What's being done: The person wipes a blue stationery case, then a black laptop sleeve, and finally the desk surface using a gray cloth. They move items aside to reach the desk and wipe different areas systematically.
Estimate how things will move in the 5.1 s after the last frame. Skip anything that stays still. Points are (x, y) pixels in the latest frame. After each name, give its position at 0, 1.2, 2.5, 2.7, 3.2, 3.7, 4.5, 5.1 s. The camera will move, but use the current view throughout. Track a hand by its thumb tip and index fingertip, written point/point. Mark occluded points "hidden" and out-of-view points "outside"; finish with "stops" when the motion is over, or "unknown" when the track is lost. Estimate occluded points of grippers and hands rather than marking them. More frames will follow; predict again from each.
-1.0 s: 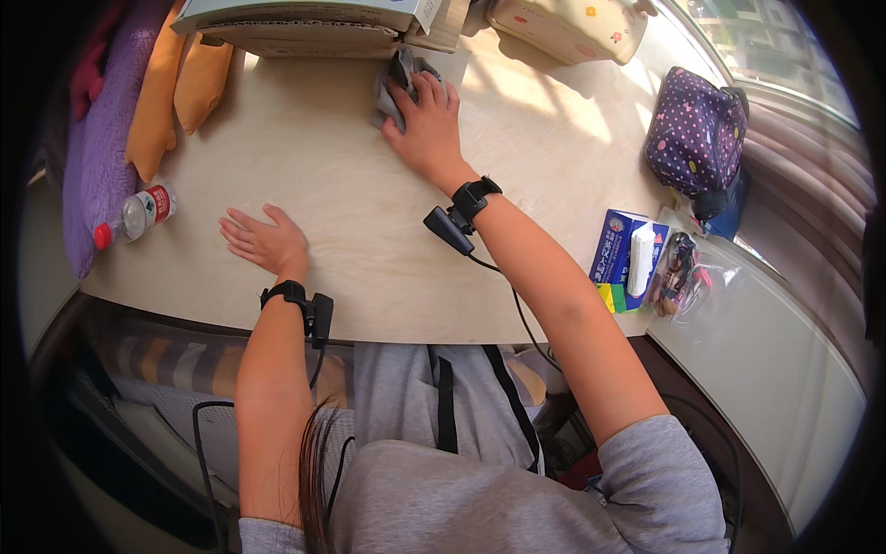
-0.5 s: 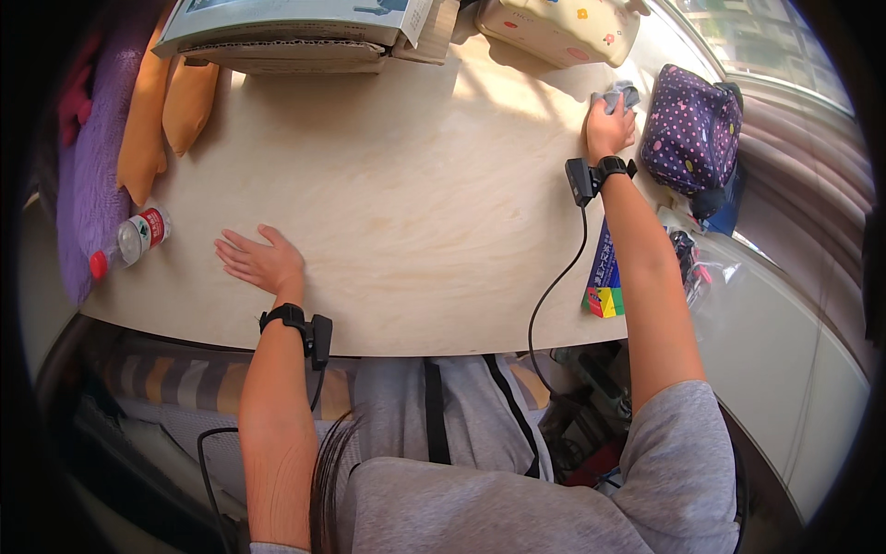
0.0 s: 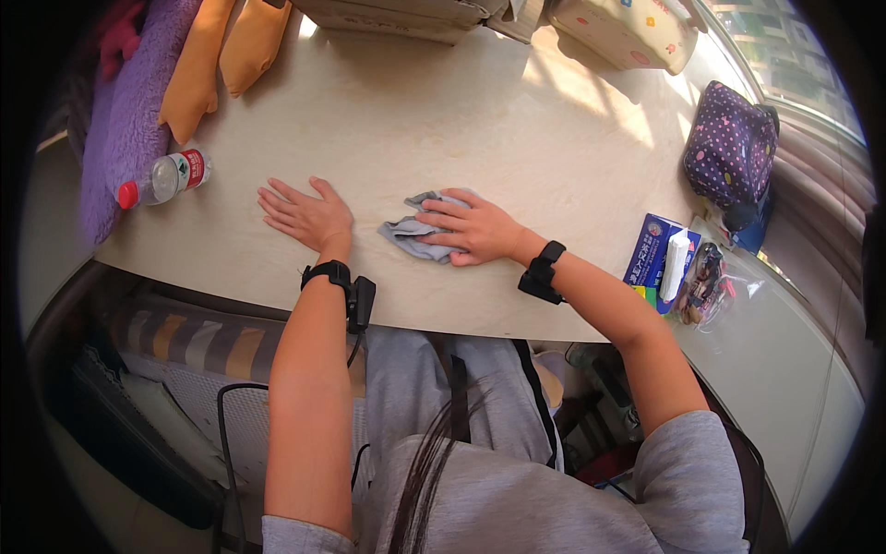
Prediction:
gray cloth: (422, 227) (298, 220) (498, 260) (437, 200) (588, 259) (616, 160) (550, 264) (560, 240)
left hand: (314, 177)/(269, 180) (207, 229)/(179, 228) (341, 218)/(315, 180) (431, 178)/(403, 133) (440, 208)/(402, 125) (443, 212)/(405, 126) (444, 209)/(411, 125) (451, 204)/(417, 118)
right hand: (451, 245)/(424, 228) (327, 244)/(298, 227) (467, 274)/(500, 258) (422, 234)/(437, 198) (560, 267)/(590, 254) (589, 170)/(615, 153) (559, 291)/(556, 275) (555, 267)/(557, 241)

